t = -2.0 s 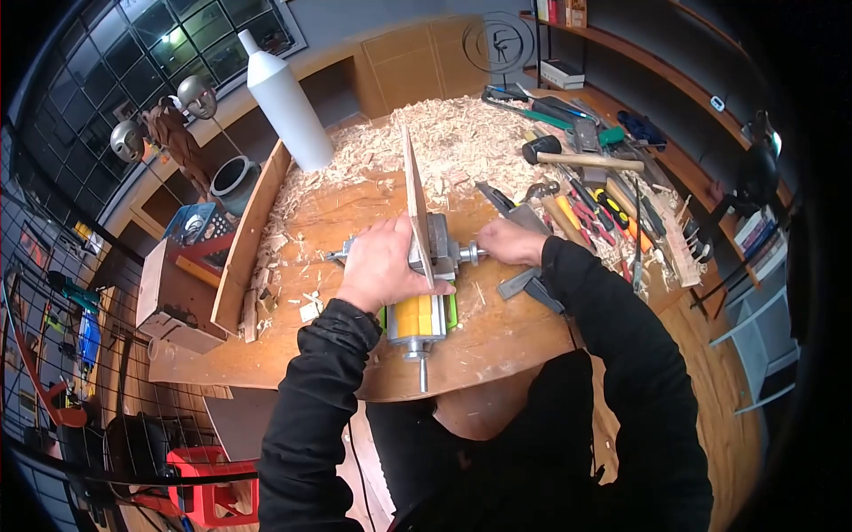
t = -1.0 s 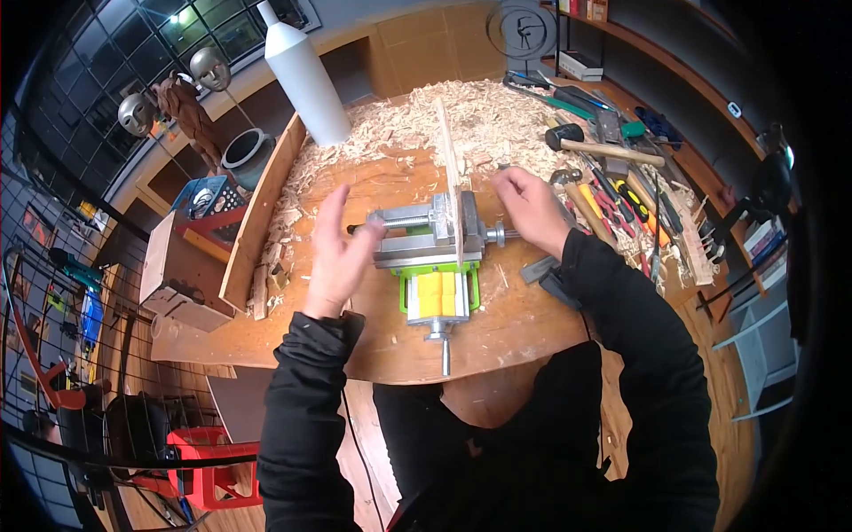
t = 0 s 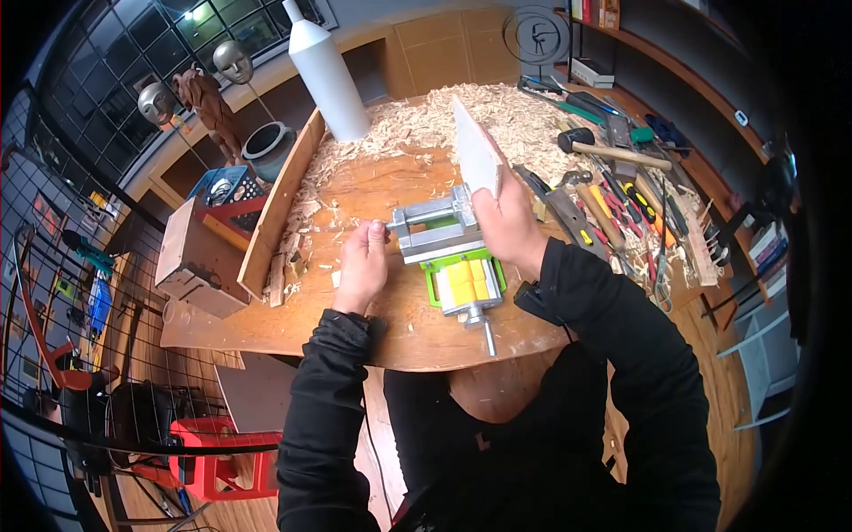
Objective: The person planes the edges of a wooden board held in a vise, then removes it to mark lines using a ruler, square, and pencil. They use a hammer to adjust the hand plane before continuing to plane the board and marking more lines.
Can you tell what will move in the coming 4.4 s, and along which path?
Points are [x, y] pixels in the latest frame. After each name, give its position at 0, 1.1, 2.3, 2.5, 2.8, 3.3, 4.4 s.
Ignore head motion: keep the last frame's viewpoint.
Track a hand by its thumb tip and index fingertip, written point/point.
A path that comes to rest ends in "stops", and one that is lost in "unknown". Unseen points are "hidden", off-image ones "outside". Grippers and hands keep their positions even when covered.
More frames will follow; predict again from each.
square wooden board: [477, 153] [477, 153] [477, 152] [477, 153] [477, 153] [476, 153] [521, 103]
left hand: [378, 221]/[384, 236] [382, 220]/[386, 227] [380, 225]/[388, 241] [380, 226]/[390, 247] [373, 213]/[389, 236] [379, 218]/[377, 225] [365, 216]/[379, 216]
right hand: [478, 189]/[481, 133] [483, 191]/[476, 134] [484, 183]/[473, 167] [486, 184]/[474, 167] [487, 184]/[475, 166] [486, 186]/[474, 167] [519, 111]/[517, 85]

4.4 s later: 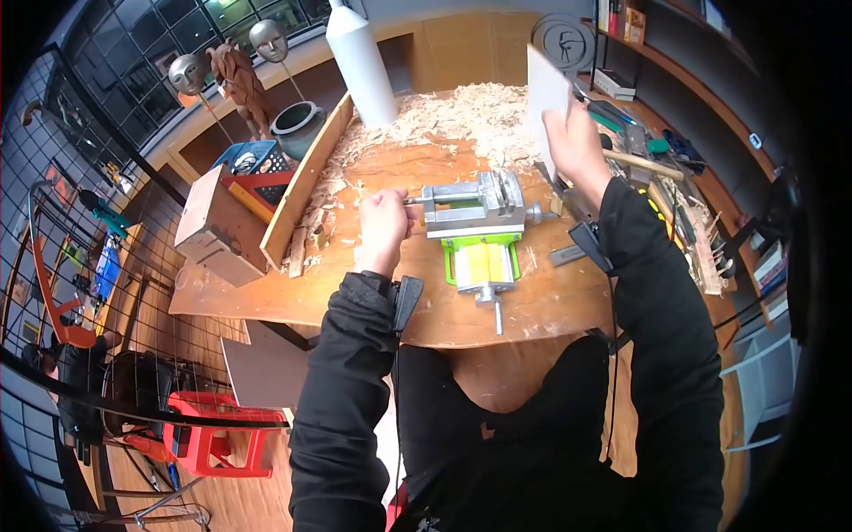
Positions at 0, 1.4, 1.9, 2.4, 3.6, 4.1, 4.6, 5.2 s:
square wooden board: [549, 101] [524, 194] [522, 195] [520, 197] [536, 141] [480, 225] [474, 240] [476, 239]
metal vise with green and yellow base: [477, 231] [412, 217] [401, 172] [400, 151] stops
left hand: [395, 192]/[408, 194] [435, 213]/[410, 172] [412, 173]/[408, 137] [409, 146]/[406, 120] [452, 175]/[438, 169] [455, 220]/[457, 218] [439, 236]/[426, 231] [435, 221]/[433, 205]
right hand: [546, 108]/[546, 84] [540, 228]/[542, 181] [535, 215]/[544, 173] [538, 230]/[538, 179] [577, 163]/[571, 167] [528, 239]/[525, 244] [521, 276]/[523, 257] [518, 277]/[525, 269]

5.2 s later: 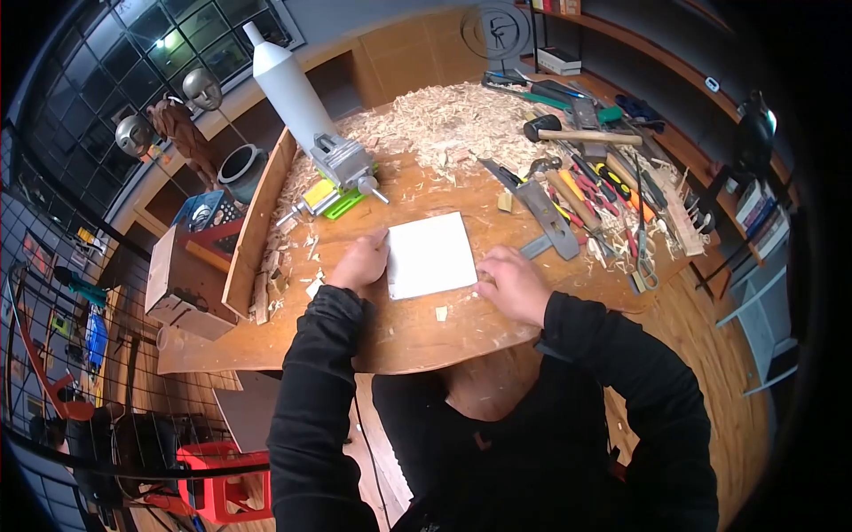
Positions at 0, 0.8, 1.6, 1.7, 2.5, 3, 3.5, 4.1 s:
square wooden board: [430, 255] [430, 255] [430, 255] [430, 255] [427, 261] [422, 205] [438, 264] [436, 270]
left hand: [386, 244]/[383, 227] [384, 244]/[383, 228] [390, 244]/[383, 228] [391, 243]/[382, 228] [383, 229]/[374, 242] [393, 210]/[397, 200] [446, 315]/[448, 307] [441, 297]/[416, 230]
right hand: [478, 286]/[484, 277] [479, 285]/[485, 280] [479, 286]/[484, 280] [479, 286]/[484, 280] [483, 288]/[488, 285] [485, 285]/[489, 280] [515, 262]/[511, 255] [566, 249]/[566, 242]

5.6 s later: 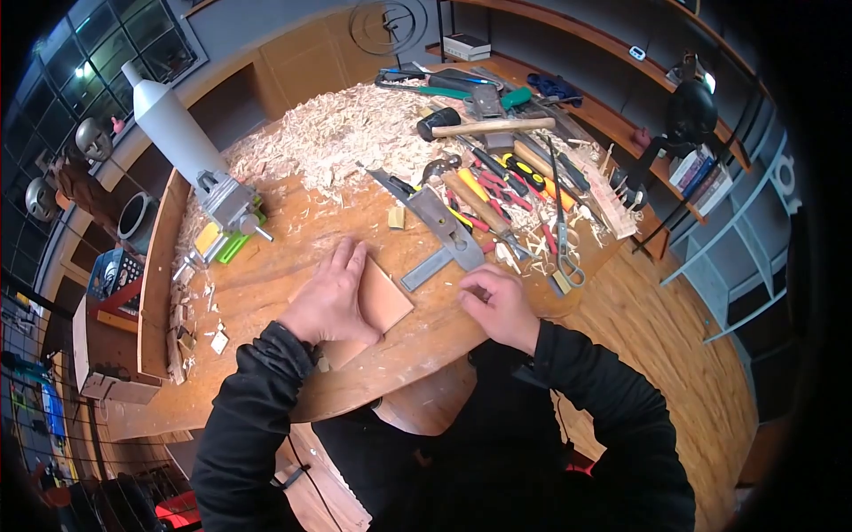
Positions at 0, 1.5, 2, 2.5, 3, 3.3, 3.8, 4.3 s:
square wooden board: [359, 306] [335, 308] stops
left hand: [373, 332]/[357, 242] [360, 340]/[323, 256] [359, 339]/[327, 256] [242, 233]/[266, 223] [313, 253]/[301, 243] [354, 287]/[334, 273] [369, 286]/[358, 276] [342, 258]/[322, 244]
right hand: [461, 296]/[463, 289] [464, 294]/[465, 290] [464, 293]/[465, 289] [424, 309]/[417, 280] [393, 307]/[396, 270] [398, 299]/[397, 270] [358, 434]/[307, 417] [345, 286]/[321, 237]

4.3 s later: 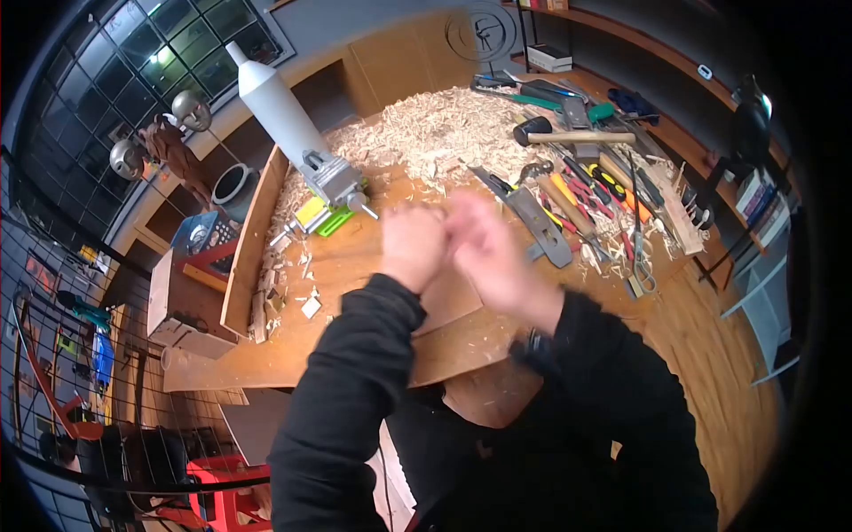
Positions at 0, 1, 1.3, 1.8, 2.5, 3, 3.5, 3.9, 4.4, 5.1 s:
left hand: [449, 239]/[431, 225] [423, 339]/[403, 261] [500, 413]/[508, 378] [447, 305]/[441, 265] [463, 295]/[449, 252] stops
right hand: [457, 258]/[440, 213] [507, 305]/[504, 291] [518, 326]/[512, 314] [516, 312]/[512, 303] stops

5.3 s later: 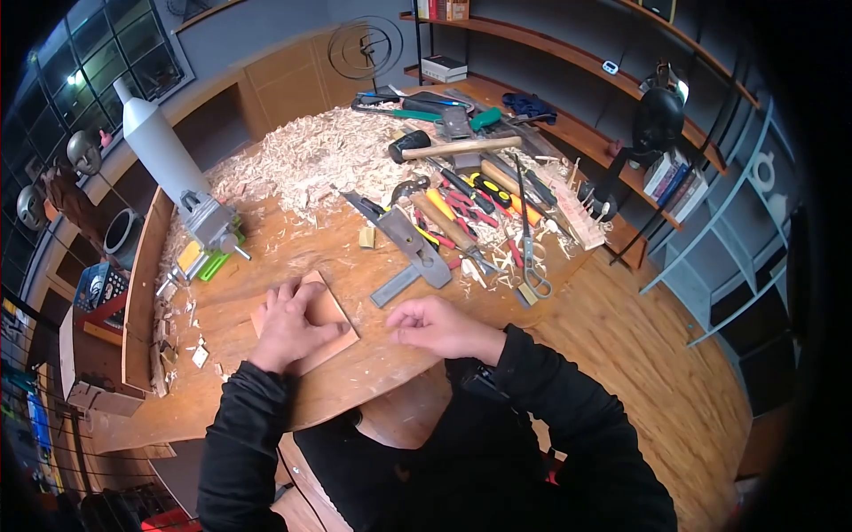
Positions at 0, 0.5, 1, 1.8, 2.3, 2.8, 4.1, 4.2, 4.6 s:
red pencil: hidden hidden hidden hidden hidden hidden [456, 218] [454, 229] [492, 202]
left hand: [341, 333]/[320, 288] [340, 333]/[320, 288] [340, 332]/[319, 288] [348, 318]/[297, 285] [351, 341]/[311, 277] [343, 351]/[302, 279] [309, 347]/[307, 264] [308, 348]/[313, 265] [308, 349]/[305, 264]
right hand: [392, 337]/[389, 331] [489, 233]/[491, 231] [508, 235]/[511, 232] [475, 237]/[477, 235] [522, 196]/[523, 199] [509, 211]/[512, 212] [475, 229]/[460, 210] [470, 244]/[456, 230] [506, 193]/[500, 195]

